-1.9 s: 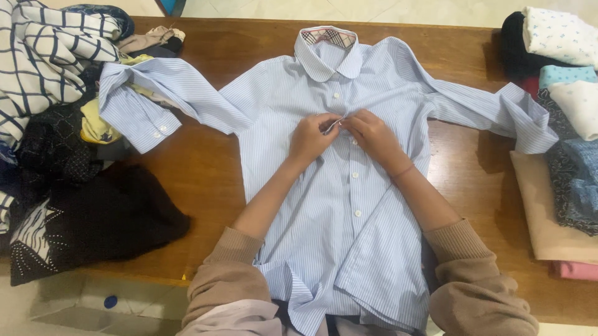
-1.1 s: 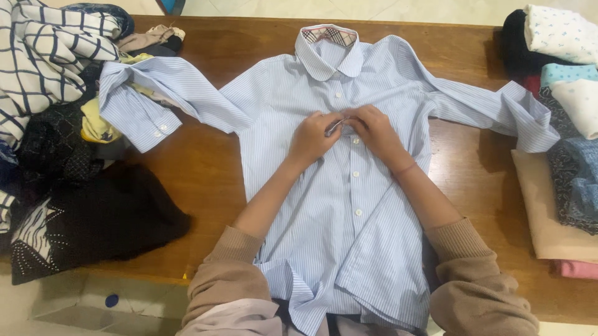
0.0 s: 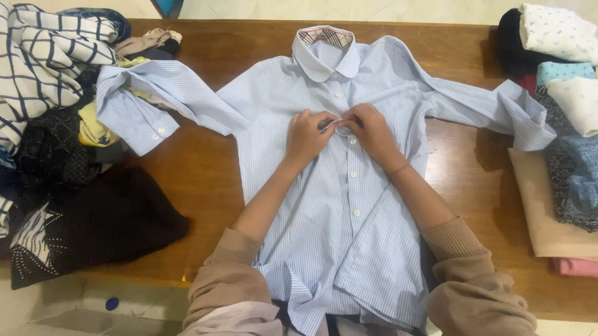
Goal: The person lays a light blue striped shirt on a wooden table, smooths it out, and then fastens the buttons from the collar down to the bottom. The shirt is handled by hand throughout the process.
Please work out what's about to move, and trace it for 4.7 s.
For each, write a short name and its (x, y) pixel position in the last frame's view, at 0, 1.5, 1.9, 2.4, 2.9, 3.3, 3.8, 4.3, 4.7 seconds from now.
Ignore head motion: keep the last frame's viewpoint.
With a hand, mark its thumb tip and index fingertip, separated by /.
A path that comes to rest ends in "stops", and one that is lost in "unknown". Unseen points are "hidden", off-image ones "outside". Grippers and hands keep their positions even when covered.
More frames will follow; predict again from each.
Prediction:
left hand: (333, 127)/(334, 122) (335, 123)/(334, 123) (332, 141)/(325, 128) (330, 155)/(321, 157) (326, 159)/(323, 149) (336, 166)/(329, 157) (338, 162)/(335, 156) (336, 168)/(341, 156) (339, 161)/(340, 153)
right hand: (341, 127)/(346, 121) (333, 144)/(341, 135) (344, 151)/(344, 147) (352, 151)/(352, 148) (359, 157)/(356, 152) (359, 155)/(357, 145) (353, 158)/(354, 154) stops

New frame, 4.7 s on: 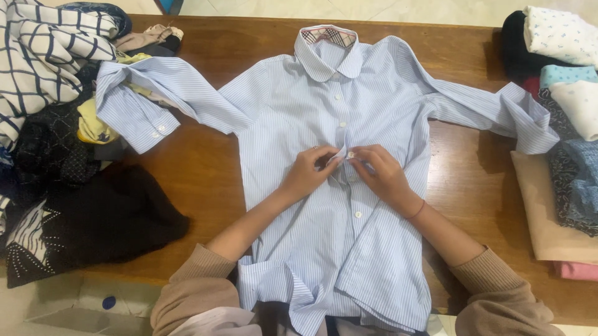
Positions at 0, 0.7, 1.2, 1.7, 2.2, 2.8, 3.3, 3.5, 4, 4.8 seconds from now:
left hand: (339, 161)/(340, 153) (340, 163)/(345, 157) (342, 166)/(346, 161) (344, 168)/(345, 164) (343, 166)/(344, 157) (342, 164)/(342, 160) (342, 164)/(341, 157) (341, 164)/(342, 157) (339, 164)/(341, 162) (343, 168)/(342, 154)

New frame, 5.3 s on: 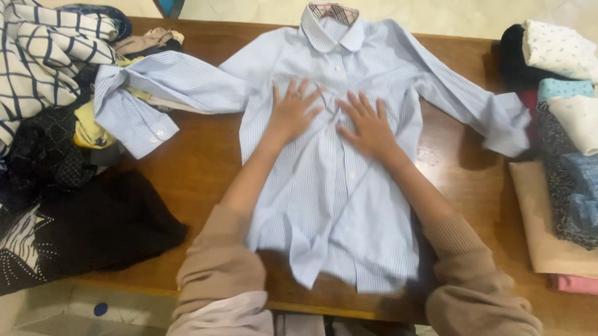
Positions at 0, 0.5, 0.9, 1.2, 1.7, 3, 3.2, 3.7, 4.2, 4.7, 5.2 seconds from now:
left hand: (321, 107)/(321, 88) (297, 227)/(289, 176) (235, 231)/(245, 218) (229, 312)/(225, 310) (289, 270)/(291, 235) (349, 224)/(320, 229) (348, 157)/(333, 155) (339, 150)/(329, 152) (342, 155)/(328, 158) (342, 157)/(329, 158) (341, 154)/(330, 151)
right hand: (337, 128)/(339, 101) (356, 230)/(346, 190) (415, 237)/(410, 212) (467, 266)/(485, 249) (377, 276)/(375, 253) (383, 274)/(380, 263) (377, 195)/(376, 187) (346, 147)/(348, 143) (351, 180)/(360, 176) (361, 204)/(366, 202) (348, 152)/(351, 145)

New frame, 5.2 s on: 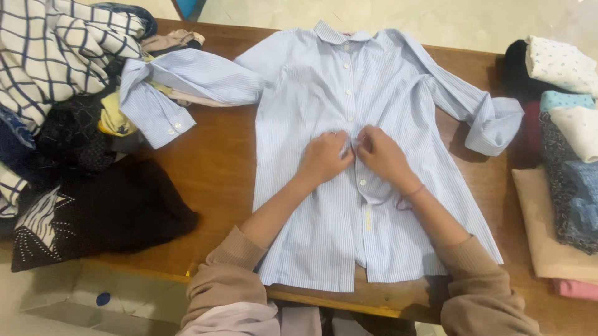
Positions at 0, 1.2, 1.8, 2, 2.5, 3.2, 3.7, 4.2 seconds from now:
left hand: (351, 151)/(341, 149) (347, 145)/(342, 145) (344, 145)/(339, 128) (345, 145)/(338, 133) (344, 139)/(341, 140) (350, 144)/(343, 146) (347, 141)/(345, 142) (350, 146)/(348, 143)

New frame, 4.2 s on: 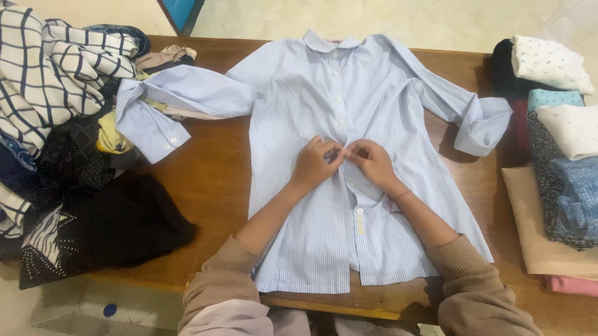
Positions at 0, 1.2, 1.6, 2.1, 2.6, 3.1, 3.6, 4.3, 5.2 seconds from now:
left hand: (341, 154)/(339, 152) (341, 155)/(339, 148) (340, 153)/(339, 149) (338, 155)/(337, 151) (340, 156)/(336, 148) (339, 156)/(339, 138) (338, 153)/(341, 142) (339, 157)/(340, 143) (347, 192)/(331, 187)
right hand: (346, 156)/(347, 157) (350, 157)/(343, 145) (350, 153)/(344, 147) (348, 154)/(347, 151) (348, 156)/(348, 154) (348, 158)/(348, 152) (345, 160)/(347, 154) (346, 164)/(355, 161) (353, 191)/(357, 184)

